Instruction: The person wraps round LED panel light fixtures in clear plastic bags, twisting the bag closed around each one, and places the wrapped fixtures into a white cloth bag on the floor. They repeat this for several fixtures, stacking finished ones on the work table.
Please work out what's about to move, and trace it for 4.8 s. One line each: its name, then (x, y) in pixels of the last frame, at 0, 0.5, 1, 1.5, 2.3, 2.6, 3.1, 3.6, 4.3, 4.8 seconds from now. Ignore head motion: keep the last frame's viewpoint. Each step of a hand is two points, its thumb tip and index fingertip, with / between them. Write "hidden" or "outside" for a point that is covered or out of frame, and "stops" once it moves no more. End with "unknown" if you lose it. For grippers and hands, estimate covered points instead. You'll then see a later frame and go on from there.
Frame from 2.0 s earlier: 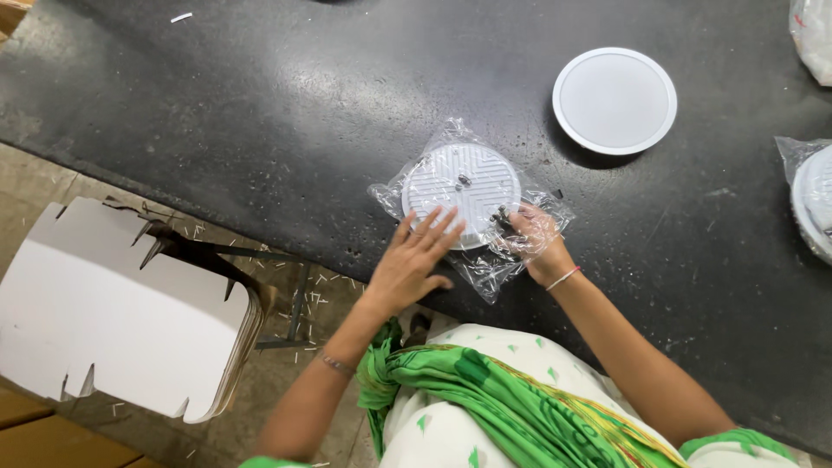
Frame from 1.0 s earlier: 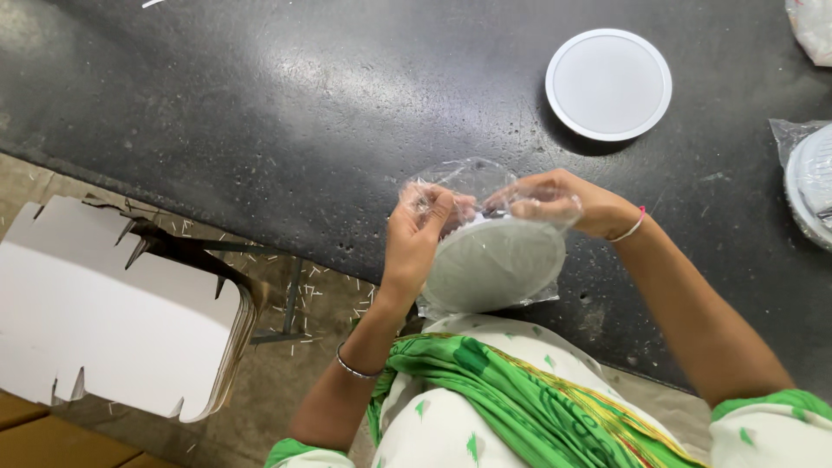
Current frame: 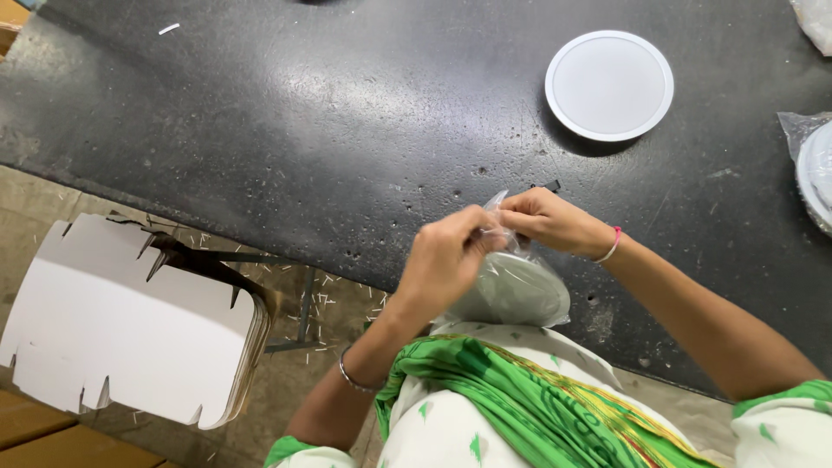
round white LED panel light: (507, 289) (499, 290) (522, 273) (503, 263) (675, 294) (801, 360) outside outside stops
clear plastic bag: (507, 276) (499, 281) (522, 274) (506, 263) (682, 295) (801, 361) outside outside stops
stack of plastic-wrapped LED lights: (816, 175) (816, 175) (816, 175) (816, 175) (816, 175) (816, 175) (815, 147) (816, 109) outside outside
white cloth sack: hidden hidden hidden hidden (732, 440) (732, 440) (732, 440) (732, 440) (693, 444) outside
left hand: (509, 242)/(498, 219) (467, 243)/(485, 238) (506, 256)/(495, 228) (499, 231)/(488, 207) (632, 239)/(628, 219) (750, 265)/(800, 221) outside (829, 180)/outside (719, 428)/(717, 403) outside
right hand: (498, 217)/(489, 235) (492, 230)/(487, 245) (540, 207)/(530, 185) (511, 22)/outside (675, 350)/(686, 330) (797, 411)/(794, 395) outside outside outside outside

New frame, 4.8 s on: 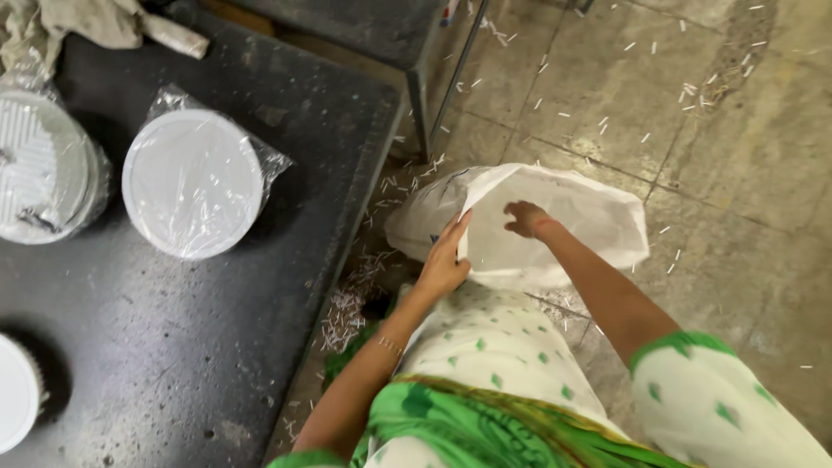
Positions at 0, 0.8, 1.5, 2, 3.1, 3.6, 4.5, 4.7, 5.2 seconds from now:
white cloth sack: (539, 227) (452, 186) stops
clear plastic bag: hidden (445, 164) (294, 291) (179, 450) (203, 403) (167, 417) outside outside outside
left hand: (465, 257)/(472, 203) (411, 232)/(387, 193) (206, 368)/(233, 358) outside outside outside outside outside outside
right hand: (495, 226)/(496, 206) (451, 147)/(465, 137) (284, 198)/(296, 203) (144, 433)/(119, 399) (170, 448)/outside outside outside outside outside

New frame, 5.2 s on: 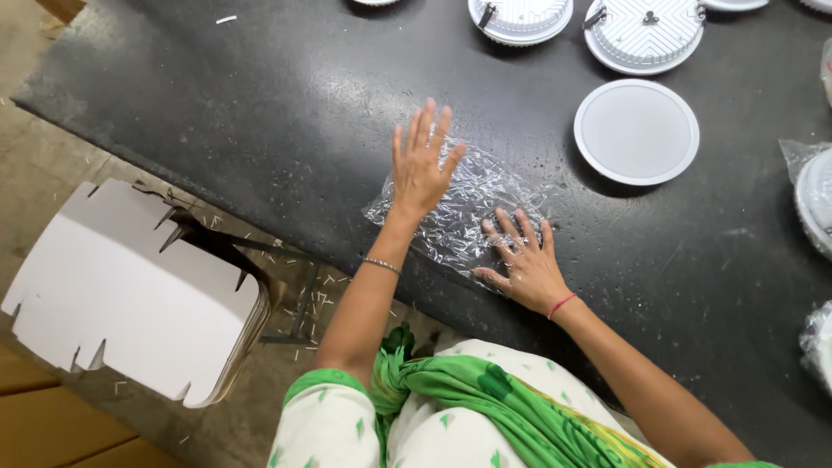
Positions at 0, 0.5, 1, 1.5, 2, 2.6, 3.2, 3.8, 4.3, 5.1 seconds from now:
round white LED panel light: (636, 131) (636, 131) (655, 120) (649, 201) (644, 43) outside outside outside stops
clear plastic bag: (462, 208) (435, 200) stops
left hand: (460, 151)/(445, 113) (518, 214)/(485, 158) (504, 230)/(494, 187) (499, 228)/(491, 184) (496, 218)/(488, 187) (501, 223)/(490, 191) (502, 233)/(492, 199) stops
right hand: (477, 273)/(487, 225) (606, 196)/(616, 171) (648, 157)/(651, 133) (722, 219)/(702, 214) (695, 92)/(673, 78) outside outside outside outside outside

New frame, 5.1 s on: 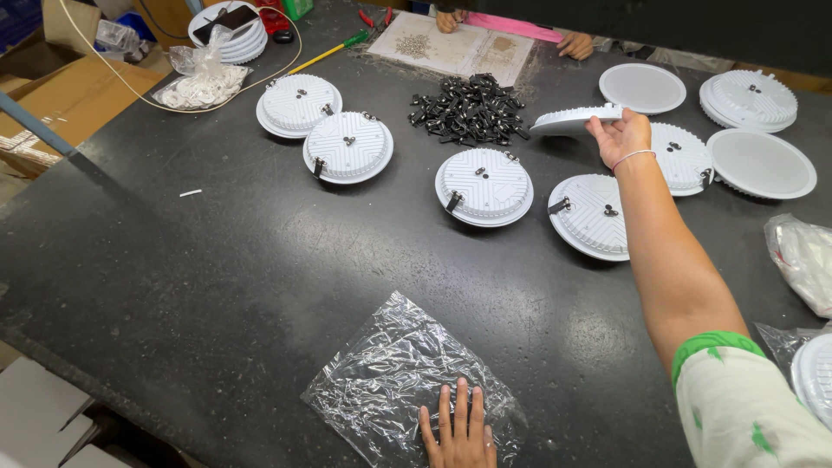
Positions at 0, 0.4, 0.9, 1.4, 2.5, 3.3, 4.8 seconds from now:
round white LED panel light: (576, 120) (590, 122) (592, 115) (570, 78) hidden hidden hidden
clear plastic bag: (410, 383) (410, 383) (410, 383) (410, 383) (424, 402) (451, 417) (517, 370)
round white LED panel light: (484, 186) (484, 186) (484, 186) (484, 185) outside outside outside
left hand: (486, 428)/(473, 391) (486, 431)/(474, 393) (488, 434)/(474, 393) (488, 431)/(474, 390) (500, 415)/(504, 379) (530, 436)/(535, 392) outside
right hand: (627, 97)/(602, 108) (605, 103)/(616, 94) (594, 116)/(622, 81) (458, 218)/(466, 181) outside outside outside

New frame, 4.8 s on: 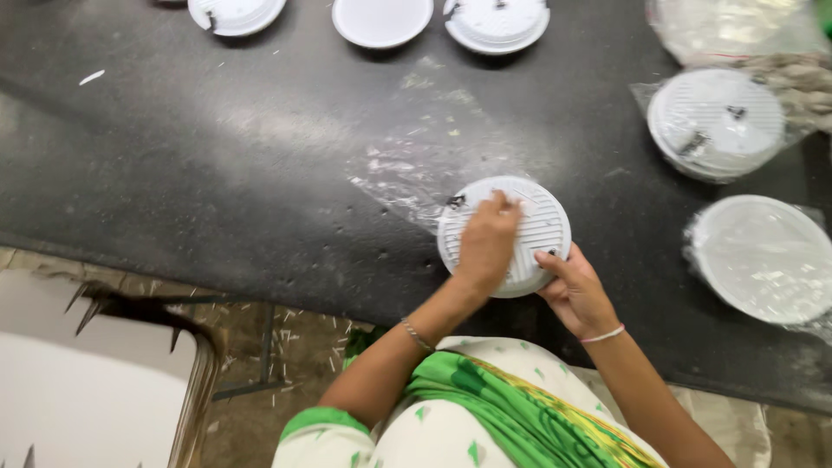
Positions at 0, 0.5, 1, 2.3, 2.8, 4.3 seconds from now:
clear plastic bag: (422, 149) (421, 211) (493, 175) (489, 186) (496, 259) (513, 288)
round white LED panel light: (504, 235) (482, 263) (524, 237) (482, 175) (498, 282) (509, 298)
left hand: (509, 218)/(512, 201) (520, 222)/(523, 214) (508, 235)/(483, 201) (485, 219)/(495, 205) (464, 227)/(452, 223) (514, 273)/(490, 255)
right hand: (542, 258)/(537, 238) (517, 262)/(514, 245) (561, 248)/(553, 237) (539, 215)/(517, 211) (530, 221)/(507, 229) (503, 267)/(493, 254)

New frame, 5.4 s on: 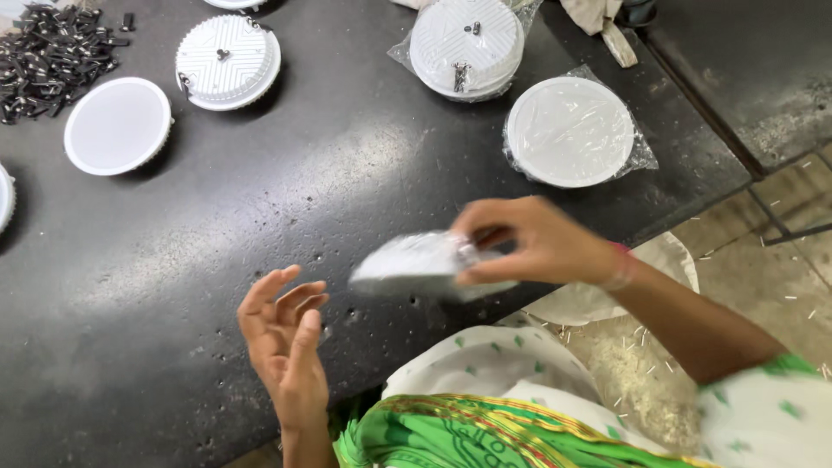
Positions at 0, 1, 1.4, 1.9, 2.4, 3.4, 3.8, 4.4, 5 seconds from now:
white cloth sack: (624, 279) (624, 279) (624, 279) (624, 279) (627, 282) (635, 333) (774, 386) (712, 299) (712, 299)
clear plastic bag: (429, 264) (566, 108) (557, 111) stops
round white LED panel light: (426, 264) (564, 112) (554, 112) stops
round white LED panel light: (118, 126) (118, 126) (118, 126) (119, 126) (262, 225) (326, 230) stops
left hand: (317, 314)/(282, 274) (391, 252)/(377, 231) (214, 181)/(188, 180) (124, 145)/(95, 154) (238, 273)/(217, 248) (587, 304)/(620, 278) (700, 354)/(732, 312) (666, 292)/(667, 232) (661, 287)/(623, 245)
right hand: (468, 284)/(455, 251) (595, 166)/(582, 133) (571, 171)/(587, 121) (585, 294)/(603, 260) (620, 312)/(634, 296) (645, 378)/(642, 374) (673, 362)/(681, 358) (675, 300)/(685, 301) (784, 319)/(781, 325)

